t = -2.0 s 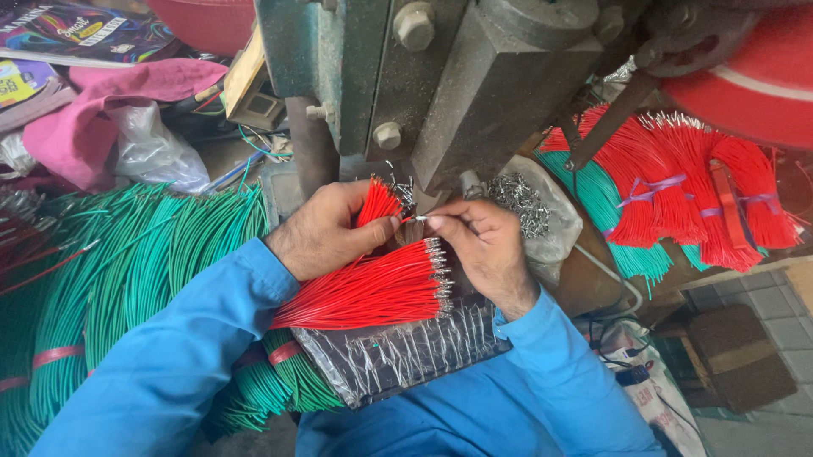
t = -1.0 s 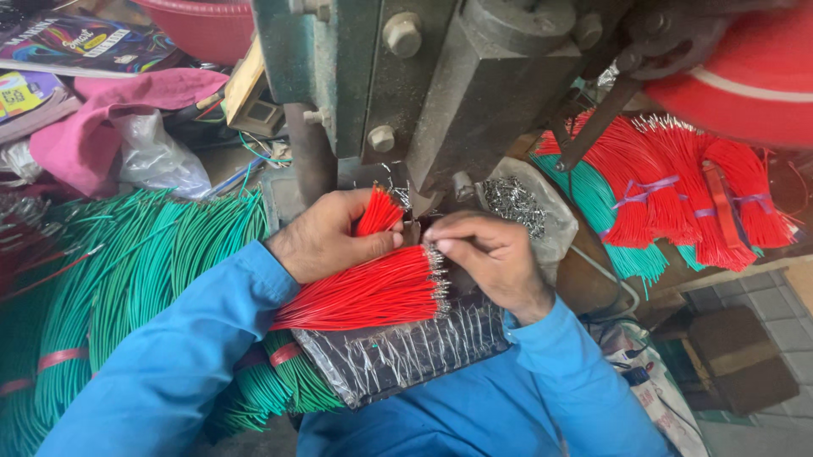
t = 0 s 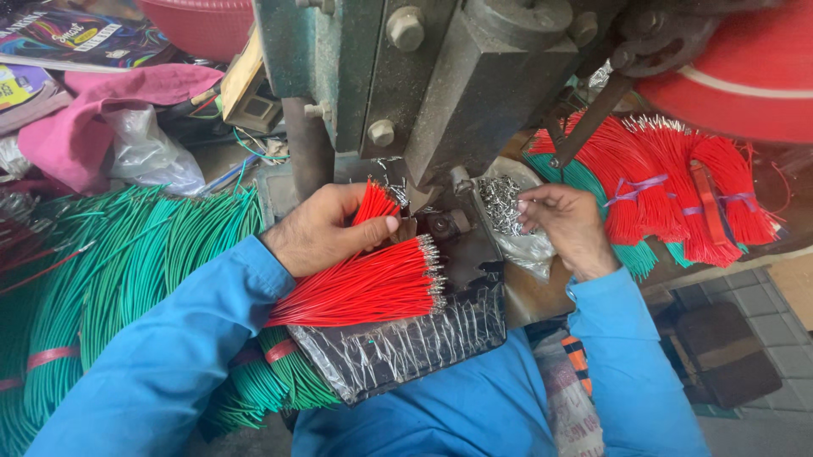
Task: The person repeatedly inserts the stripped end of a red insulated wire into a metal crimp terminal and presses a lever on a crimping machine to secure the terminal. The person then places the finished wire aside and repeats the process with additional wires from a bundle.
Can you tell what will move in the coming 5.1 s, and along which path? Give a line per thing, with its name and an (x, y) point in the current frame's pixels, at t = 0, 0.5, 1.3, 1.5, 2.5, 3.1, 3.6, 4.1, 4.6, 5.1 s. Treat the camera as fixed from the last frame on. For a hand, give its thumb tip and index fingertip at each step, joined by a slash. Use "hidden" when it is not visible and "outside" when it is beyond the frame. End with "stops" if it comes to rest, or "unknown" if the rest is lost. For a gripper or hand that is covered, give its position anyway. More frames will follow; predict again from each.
handful of metal crimp terminals: (521, 211) (468, 289) (463, 282) stops
small metal crimp terminal: hidden hidden (435, 217) (418, 218) hidden hidden hidden hidden hidden hidden
small metal crimp terminal: hidden hidden hidden hidden hidden (458, 233) (409, 217) (411, 218) hidden hidden
small metal crimp terminal: hidden hidden hidden hidden hidden hidden hidden hidden (466, 272) (460, 235)
left hand: (393, 227)/(393, 234) (393, 221)/(394, 219) (391, 222)/(391, 224) (389, 221)/(389, 223) (394, 244)/(394, 226) (392, 226)/(389, 225) (390, 224)/(391, 226) (390, 226)/(393, 223) (397, 244)/(396, 225) (392, 232)/(393, 225)
right hand: (520, 205)/(514, 196) (472, 287)/(464, 278) (454, 225)/(445, 214) (431, 219)/(428, 212) (463, 244)/(452, 235) (469, 234)/(464, 227) (423, 222)/(419, 217) (426, 225)/(419, 218) (479, 278)/(474, 264) (466, 238)/(460, 231)

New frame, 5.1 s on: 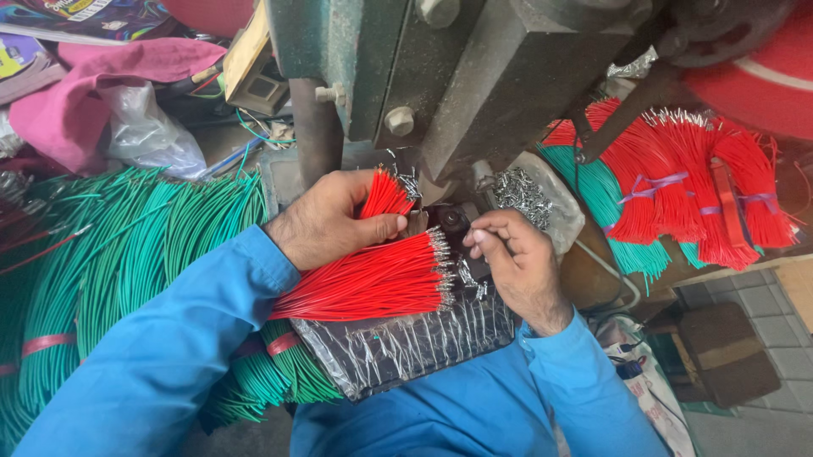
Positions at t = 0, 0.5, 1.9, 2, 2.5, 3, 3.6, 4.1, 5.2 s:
small metal crimp terminal: (471, 230) (430, 208) (421, 214) (421, 214) (421, 213) (421, 214) (423, 207) (424, 209) hidden
right hand: (478, 233)/(471, 225) (441, 211)/(439, 207) (435, 218)/(432, 208) (436, 219)/(433, 209) (436, 219)/(432, 208) (435, 219)/(433, 209) (433, 215)/(431, 211) (433, 214)/(431, 211) (466, 242)/(462, 232)

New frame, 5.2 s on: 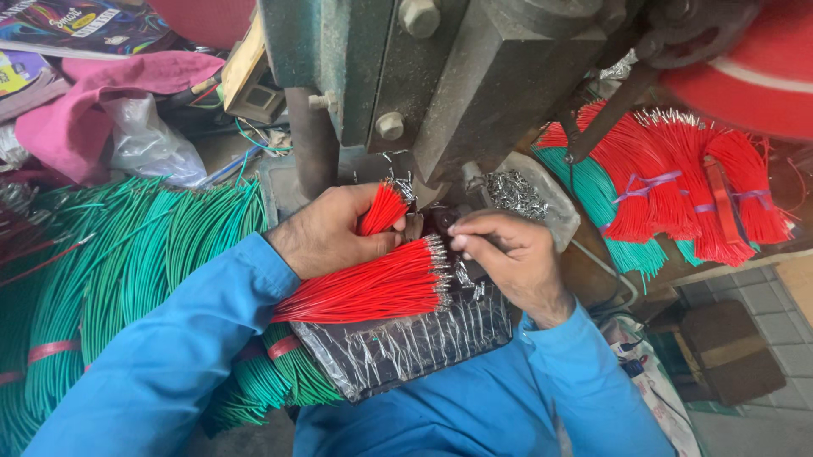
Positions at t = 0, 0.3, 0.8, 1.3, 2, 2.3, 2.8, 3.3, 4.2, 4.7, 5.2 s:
small metal crimp terminal: hidden hidden hidden hidden hidden hidden hidden hidden (450, 208) (421, 211) (423, 212)
left hand: (393, 243)/(394, 230) (397, 231)/(401, 222) (397, 226)/(401, 226) (398, 227)/(400, 226) (398, 227)/(402, 225) (399, 228)/(405, 226) (399, 228)/(402, 227) (398, 227)/(400, 227) (397, 221)/(397, 218) (395, 225)/(397, 218) (393, 227)/(399, 222)
right hand: (461, 243)/(457, 233) (484, 270)/(479, 252) (481, 272)/(480, 260) (482, 281)/(482, 271) (481, 289)/(483, 273) (479, 289)/(483, 273) (479, 289)/(483, 274) (479, 287)/(483, 273) (464, 216)/(461, 207) (431, 214)/(429, 209) (432, 215)/(427, 209)

